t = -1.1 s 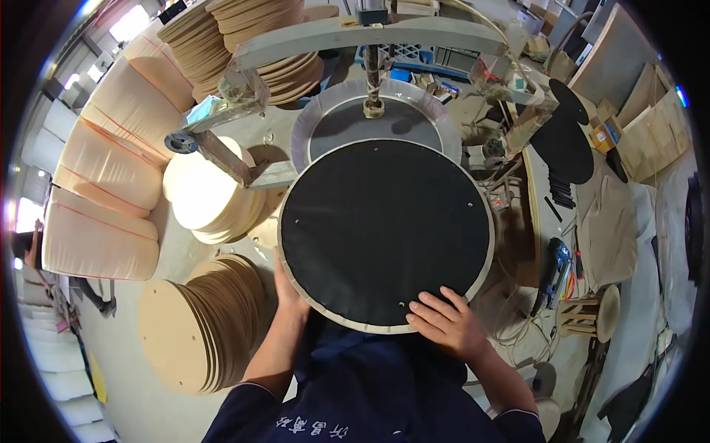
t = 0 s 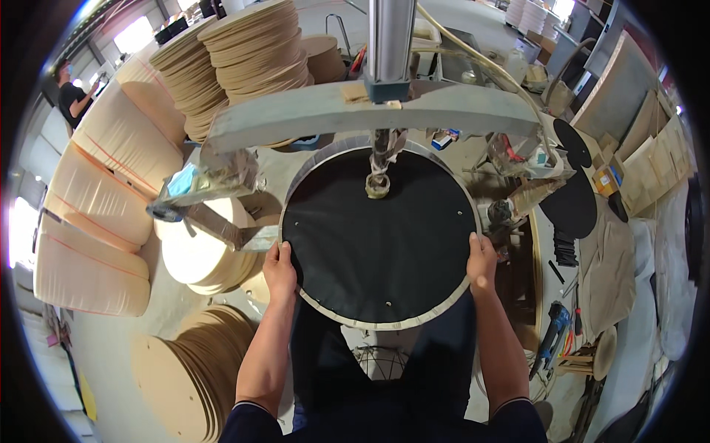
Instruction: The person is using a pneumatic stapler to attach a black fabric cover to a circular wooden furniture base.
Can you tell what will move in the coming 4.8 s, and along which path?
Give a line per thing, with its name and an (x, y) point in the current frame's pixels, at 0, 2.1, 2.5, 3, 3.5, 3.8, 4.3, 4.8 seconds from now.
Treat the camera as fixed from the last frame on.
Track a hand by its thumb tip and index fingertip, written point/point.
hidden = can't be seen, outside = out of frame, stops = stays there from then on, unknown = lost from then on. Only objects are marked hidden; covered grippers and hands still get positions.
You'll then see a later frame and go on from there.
round wooden base with black top: (379, 235) (395, 213) (394, 213) (391, 218) (370, 222) (356, 218) (376, 222) (376, 222)
black circular fabric cover: (570, 199) (562, 182) (570, 190) (583, 179) (445, 258) (413, 275) (400, 287) (399, 281)
left hand: (285, 243)/(289, 239) (286, 231)/(275, 214) (287, 227)/(275, 211) (289, 236)/(275, 219) (317, 239)/(296, 224) (318, 243)/(305, 228) (320, 270)/(320, 272) (309, 257)/(314, 265)
right hand: (474, 234)/(468, 235) (542, 210)/(541, 212) (570, 202)/(573, 204) (596, 209)/(595, 214) (412, 289)/(404, 276) (369, 315)/(356, 304) (373, 337)/(377, 324) (477, 287)/(474, 285)

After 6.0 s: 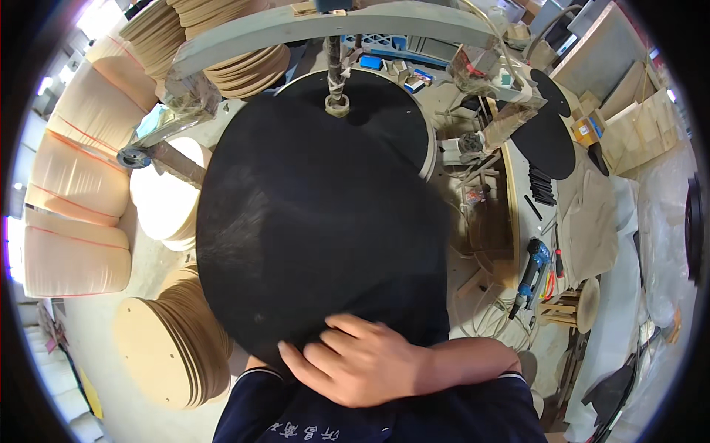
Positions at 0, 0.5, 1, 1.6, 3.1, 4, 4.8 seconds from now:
round wooden base with black top: (366, 111) (366, 111) (366, 111) (366, 111) (329, 139) (340, 133) (333, 138)
black circular fabric cover: (319, 227) (365, 233) (359, 227) (361, 208) (341, 142) stops
left hand: (348, 211)/(373, 203) (275, 228)/(310, 217) (272, 224)/(278, 219) (275, 221)/(276, 218) (265, 148)/(257, 154) (251, 157)/(241, 148) (258, 154)/(248, 144)
right hand: (322, 366)/(297, 341) (324, 298)/(313, 287) (414, 228)/(422, 217) (454, 198)/(455, 201) (430, 128)/(435, 136) (424, 130)/(428, 138) (430, 131)/(438, 138)

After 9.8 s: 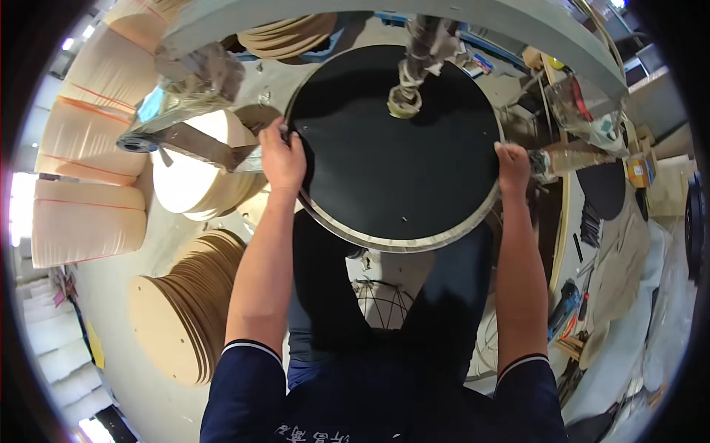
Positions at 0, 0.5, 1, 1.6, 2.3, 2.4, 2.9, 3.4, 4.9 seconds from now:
blue pneumatic stapler: (564, 308) (564, 308) (564, 308) (564, 308) (564, 308) (564, 308) (564, 308) (564, 308) (466, 249)
left hand: (293, 133)/(282, 117) (293, 135)/(282, 120) (294, 133)/(284, 117) (399, 251)/(398, 211) (386, 250)/(397, 216) (386, 250)/(396, 215) (386, 252)/(400, 221) (366, 242)/(386, 218) (411, 247)/(437, 230)
right hand: (496, 144)/(498, 148) (495, 146)/(500, 150) (495, 144)/(500, 148) (493, 143)/(498, 147) (490, 142)/(495, 147) (489, 142)/(495, 147) (487, 142)/(493, 146) (540, 250)/(548, 250) (453, 259)/(458, 270)

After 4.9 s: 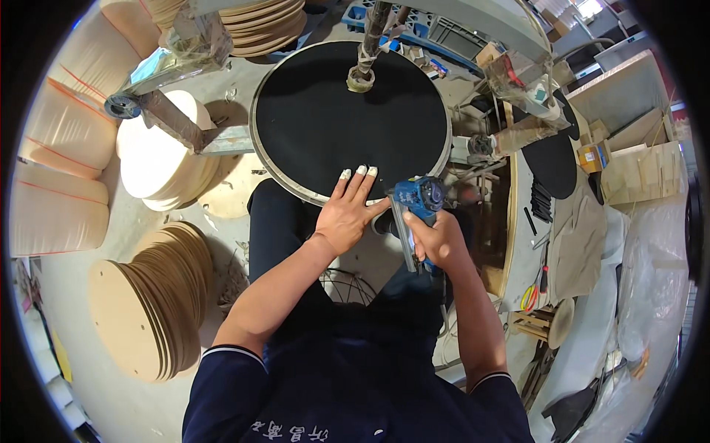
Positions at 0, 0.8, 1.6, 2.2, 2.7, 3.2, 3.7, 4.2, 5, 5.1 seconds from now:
blue pneumatic stapler: (419, 213) (478, 236) (486, 250) (489, 258) (483, 258) (480, 256) (462, 251) (446, 247) (416, 234) (411, 230)
left hand: (366, 215)/(390, 197) (389, 209)/(415, 183) (276, 161)/(283, 143) (345, 207)/(348, 193) (352, 200)/(355, 189) (357, 205)/(362, 194) (352, 210)/(360, 197) (354, 207)/(362, 196) (354, 218)/(364, 201) (354, 219)/(364, 202)
right hand: (407, 216)/(413, 229) (465, 233)/(462, 244) (471, 252)/(470, 244) (471, 262)/(470, 250) (467, 264)/(467, 253) (463, 262)/(464, 250) (444, 261)/(446, 252) (430, 258)/(431, 253) (405, 245)/(408, 254) (398, 238)/(402, 248)

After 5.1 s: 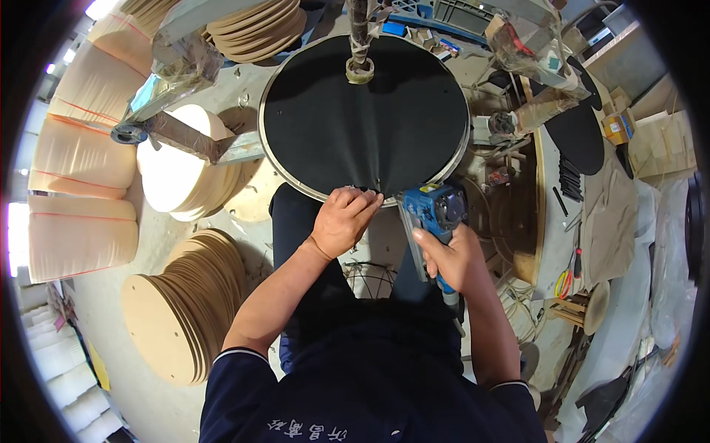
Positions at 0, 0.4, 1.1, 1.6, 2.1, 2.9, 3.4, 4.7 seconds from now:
round wooden base with black top: (365, 122) (361, 118) (362, 118) (366, 119) (366, 119) (364, 119) (362, 119) (349, 119)
blue pneumatic stapler: (432, 221) (415, 216) (460, 216) (470, 246) (475, 250) (448, 235) (428, 214) (432, 202)
left hand: (372, 214)/(381, 196) (370, 217)/(384, 199) (360, 207)/(358, 197) (312, 192)/(313, 178) (380, 195)/(384, 167) unknown
right hand: (416, 232)/(422, 242) (401, 224)/(409, 234) (443, 223)/(444, 229) (453, 258)/(454, 251) (457, 261)/(458, 271) (432, 251)/(434, 248) (412, 225)/(418, 231) (420, 204)/(424, 211)

